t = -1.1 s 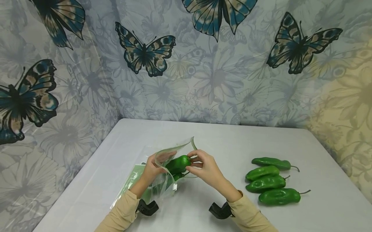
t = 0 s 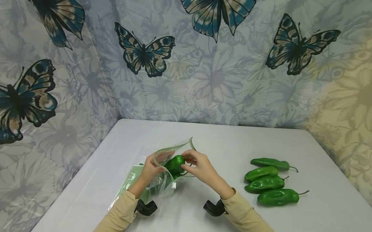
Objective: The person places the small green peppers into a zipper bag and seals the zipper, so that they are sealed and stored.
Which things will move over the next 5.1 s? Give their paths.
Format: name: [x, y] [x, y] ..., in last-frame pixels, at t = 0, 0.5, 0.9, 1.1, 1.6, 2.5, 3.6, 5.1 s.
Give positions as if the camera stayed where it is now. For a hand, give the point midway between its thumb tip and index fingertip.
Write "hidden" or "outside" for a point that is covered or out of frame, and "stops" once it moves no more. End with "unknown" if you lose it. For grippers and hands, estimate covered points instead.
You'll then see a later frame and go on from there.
right hand: [186, 162] [185, 162] [185, 162] [188, 160] [216, 154] [248, 157] [285, 179] [294, 198]

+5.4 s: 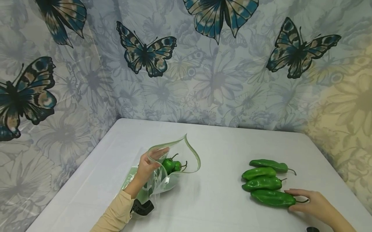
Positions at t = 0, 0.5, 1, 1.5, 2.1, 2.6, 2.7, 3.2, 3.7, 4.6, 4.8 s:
green pepper: [274, 198] [275, 197] [274, 195] [276, 194] [271, 184] [270, 182] [268, 182] [259, 179] [249, 174] [237, 162] [232, 161]
right hand: [294, 201] [296, 196] [298, 194] [297, 190] [292, 182] [292, 180] [291, 178] [279, 173] [266, 164] [258, 155] [254, 155]

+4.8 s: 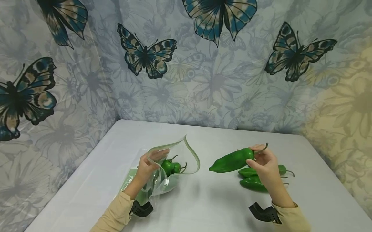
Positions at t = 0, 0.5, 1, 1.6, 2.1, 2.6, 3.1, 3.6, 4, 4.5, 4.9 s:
green pepper: [232, 161] [225, 161] [220, 159] [215, 161] [208, 166] [203, 168] [199, 169] [194, 168] [191, 170] [186, 169] [184, 171]
right hand: [253, 156] [243, 154] [238, 155] [232, 156] [225, 160] [220, 162] [215, 165] [208, 163] [204, 165] [199, 166] [196, 168]

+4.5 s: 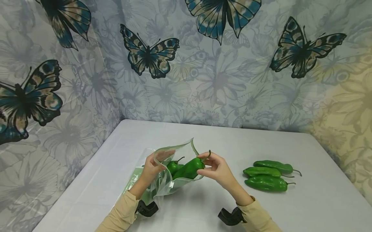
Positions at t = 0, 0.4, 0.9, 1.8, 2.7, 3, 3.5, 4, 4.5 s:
green pepper: [189, 169] [187, 170] [186, 170] [181, 172] [179, 173] [179, 174] [178, 175] [176, 176] [174, 178]
right hand: [203, 166] [200, 168] [197, 169] [191, 171] [188, 176] [189, 178] [187, 178] [184, 179] [182, 180]

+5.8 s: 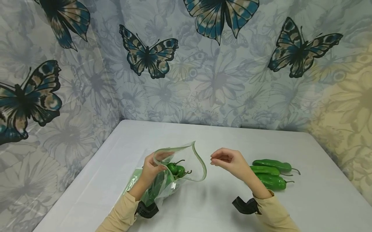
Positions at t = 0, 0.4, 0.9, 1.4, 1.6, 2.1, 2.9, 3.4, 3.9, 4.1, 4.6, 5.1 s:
right hand: [216, 161] [235, 163] [260, 161] [280, 166] [284, 166] [289, 167] [292, 172] [288, 178] [288, 180] [288, 181] [288, 183] [290, 181]

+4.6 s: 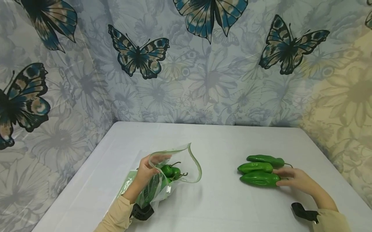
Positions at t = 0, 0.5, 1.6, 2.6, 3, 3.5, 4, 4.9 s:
green pepper: [260, 179] [261, 177] [261, 174] [257, 174] [256, 173] [255, 172] [255, 170] [249, 170]
right hand: [280, 179] [282, 176] [280, 169] [271, 169] [270, 168] [269, 167] [271, 164] [265, 164]

